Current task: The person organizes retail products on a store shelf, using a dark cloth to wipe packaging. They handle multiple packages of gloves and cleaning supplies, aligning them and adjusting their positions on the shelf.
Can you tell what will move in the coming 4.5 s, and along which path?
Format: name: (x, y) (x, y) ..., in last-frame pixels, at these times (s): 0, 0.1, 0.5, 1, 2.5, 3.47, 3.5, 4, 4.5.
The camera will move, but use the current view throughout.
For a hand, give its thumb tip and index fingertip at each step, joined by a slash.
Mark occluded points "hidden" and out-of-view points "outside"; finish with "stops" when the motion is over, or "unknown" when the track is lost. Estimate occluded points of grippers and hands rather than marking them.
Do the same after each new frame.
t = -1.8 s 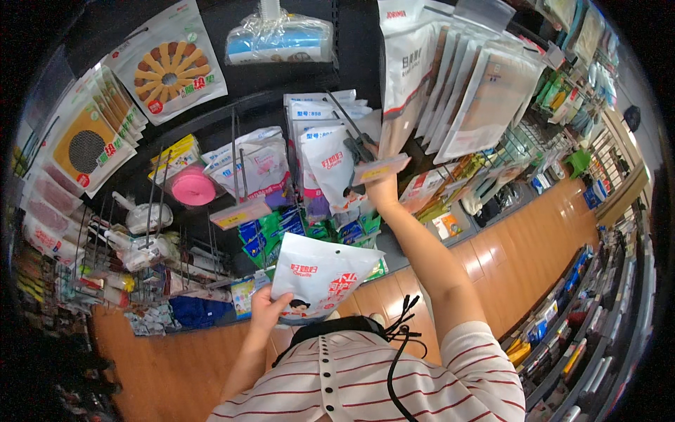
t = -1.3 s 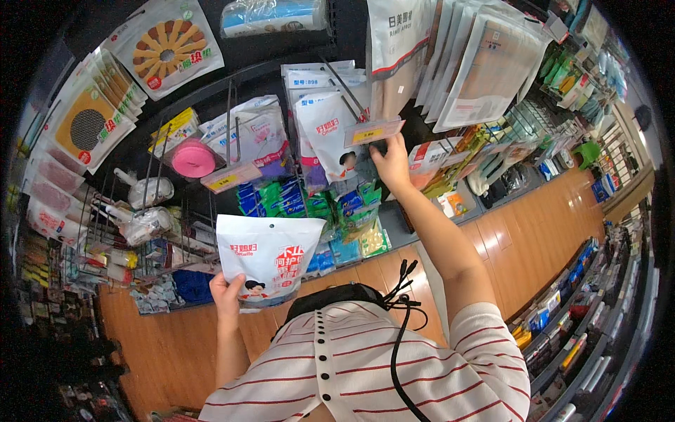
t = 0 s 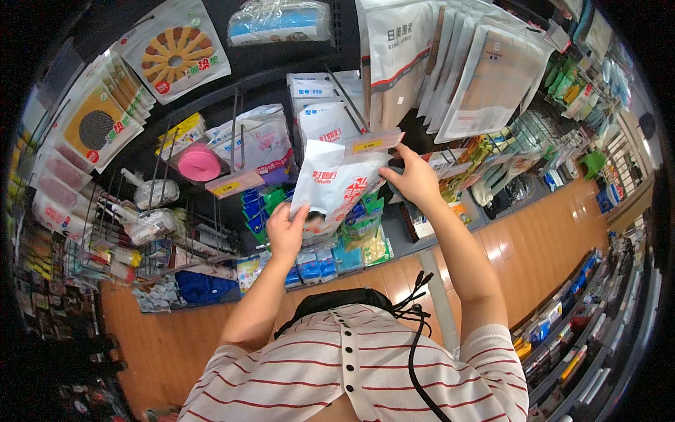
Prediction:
white pack of blue-grey gloves: (335, 186) (327, 187) (330, 187) (333, 179) (335, 176) (336, 166) (336, 165) (334, 169) (348, 177)
dark grey-green cloth: (392, 167) (386, 170) (379, 188) (360, 176) (375, 195) (362, 189) (361, 190) (356, 188) (465, 253)
left hand: (307, 207)/(301, 207) (298, 212)/(292, 212) (310, 205)/(305, 203) (317, 197)/(313, 197) (329, 201)/(322, 199) (329, 190)/(325, 190) (328, 190)/(324, 190) (323, 179)/(323, 178) (325, 170)/(321, 165)
right hand: (383, 170)/(395, 147) (380, 174)/(391, 148) (379, 166)/(377, 149) (369, 171)/(375, 155) (373, 198)/(387, 158) (356, 184)/(373, 158) (355, 184)/(373, 159) (354, 184)/(357, 150) (466, 231)/(467, 218)

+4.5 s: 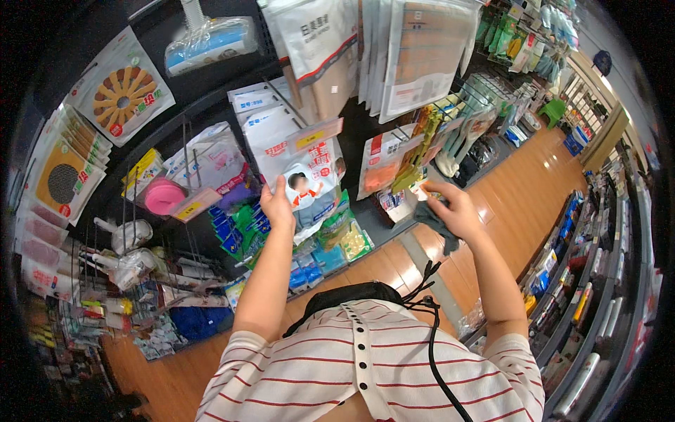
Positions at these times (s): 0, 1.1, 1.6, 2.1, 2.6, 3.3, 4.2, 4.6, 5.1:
dark grey-green cloth: (435, 222) (496, 264) (489, 239) (449, 236) (431, 247) (357, 283) (359, 294) (366, 274) (410, 237)
left hand: (281, 176)/(277, 172) (304, 188)/(268, 200) (337, 281)/(312, 282) (350, 306)/(339, 300) (316, 330)/(309, 324) (307, 313)/(315, 296) (329, 289)/(339, 270) (321, 294)/(336, 278) (319, 266)/(302, 249)
right hand: (430, 200)/(429, 188) (499, 246)/(494, 246) (501, 224)/(491, 222) (455, 219)/(444, 220) (449, 227)/(432, 227) (373, 259)/(358, 265) (380, 319)/(339, 279) (365, 273)/(354, 261) (418, 220)/(408, 217)

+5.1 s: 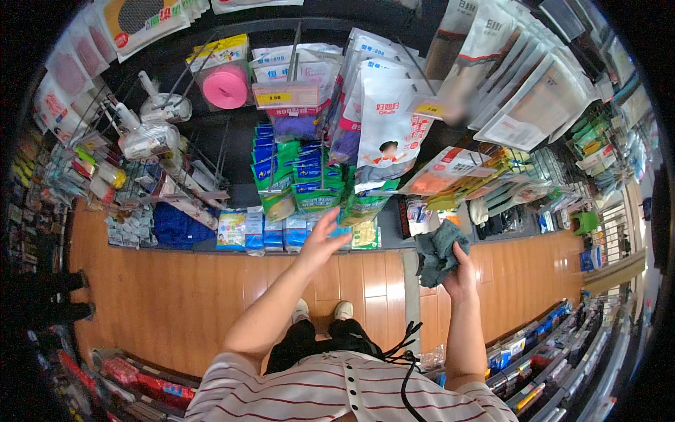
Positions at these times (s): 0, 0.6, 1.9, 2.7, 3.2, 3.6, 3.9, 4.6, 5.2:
white pack of blue-grey gloves: (390, 135) (390, 135) (387, 133) (383, 135) (375, 146) (341, 159) (306, 152) (291, 130) (293, 113)
dark grey-green cloth: (440, 253) (421, 244) (419, 199) (418, 175) (402, 192) (378, 201) (362, 193) (350, 175) (346, 162)
left hand: (350, 235)/(337, 209) (373, 171)/(354, 146) (379, 152)/(371, 135) (365, 158)/(364, 145) (351, 173)/(351, 150) (315, 186)/(313, 170) (284, 178)/(282, 166) (273, 165)/(270, 153) (275, 147)/(274, 136)
right hand: (456, 242)/(446, 235) (436, 238)/(428, 226) (440, 189)/(425, 181) (419, 163)/(415, 150) (403, 180)/(399, 169) (370, 195)/(368, 181) (349, 189)/(346, 174) (334, 168)/(335, 161) (330, 152)/(332, 146)

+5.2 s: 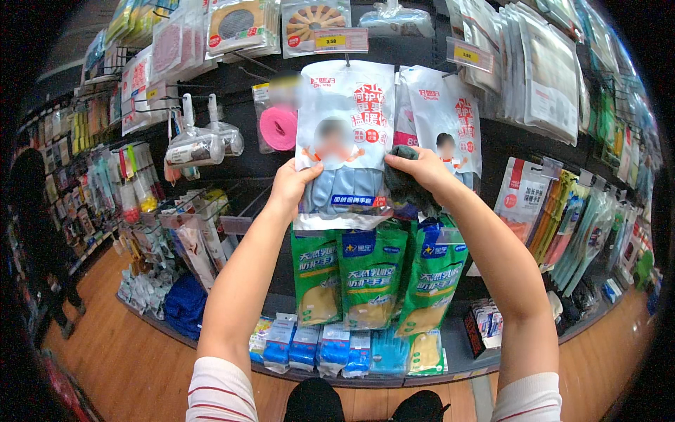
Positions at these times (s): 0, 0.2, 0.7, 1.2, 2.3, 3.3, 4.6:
dark grey-green cloth: (406, 179) (405, 180) (442, 198) (480, 288) (468, 305) (464, 313) (471, 310)
left hand: (322, 165)/(322, 160) (324, 162)/(322, 159) (316, 164)/(311, 157) (345, 192)/(329, 154) (418, 304)/(402, 277) (385, 260)/(390, 224) (383, 264)/(394, 232)
right hand: (386, 159)/(388, 164) (384, 157)/(385, 161) (429, 176)/(429, 175) (479, 274)/(474, 267) (485, 282)/(471, 283) (482, 289)/(464, 291) (490, 291)/(473, 291)

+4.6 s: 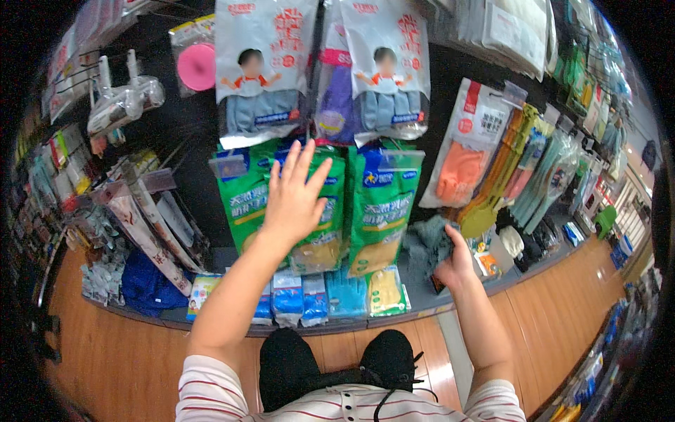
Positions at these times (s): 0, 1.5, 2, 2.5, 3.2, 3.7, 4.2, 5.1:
white pack of blue-grey gloves: (388, 63) (388, 63) (388, 63) (388, 63) (357, 59) (347, 56) (355, 58) (362, 59)
dark grey-green cloth: (428, 246) (389, 135) (379, 129) (384, 134) (426, 132) (380, 101) (384, 111) (396, 137)
left hand: (321, 199)/(330, 160) (319, 202)/(329, 165) (320, 202)/(329, 163) (368, 128)/(358, 82) (325, 81)/(316, 79) (308, 80)/(298, 82) (318, 85)/(304, 88) (327, 81)/(308, 80)
right hand: (448, 225)/(429, 224) (391, 144)/(393, 129) (380, 139)/(382, 126) (385, 143)/(389, 137) (429, 109)/(422, 111) (375, 98)/(374, 100) (364, 118)/(361, 114) (407, 146)/(393, 140)

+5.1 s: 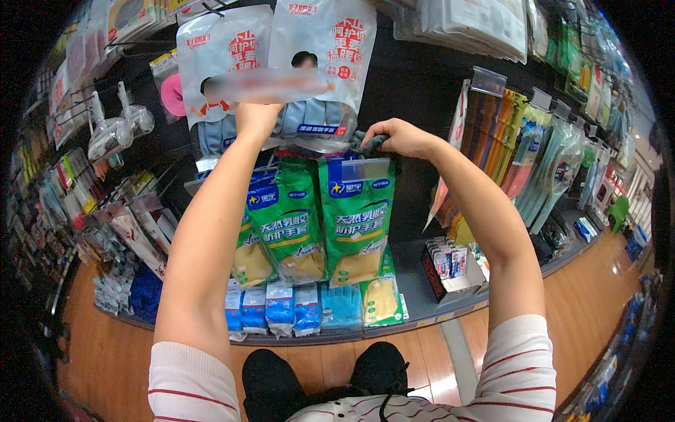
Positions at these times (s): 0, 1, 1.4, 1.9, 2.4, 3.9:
white pack of blue-grey gloves: (319, 70) (309, 74) (300, 81) stops
dark grey-green cloth: (367, 143) (399, 112) (342, 280) (323, 273) (325, 150) (254, 160)
left hand: (287, 96)/(272, 97) (275, 108)/(247, 88) (331, 290)/(329, 262) (323, 290)/(315, 262) (266, 253)/(257, 224) (278, 217)/(270, 188)
right hand: (379, 152)/(364, 148) (406, 91)/(400, 75) (354, 257)/(342, 251) (328, 276)/(326, 253) (322, 151)/(335, 124) (261, 170)/(269, 148)

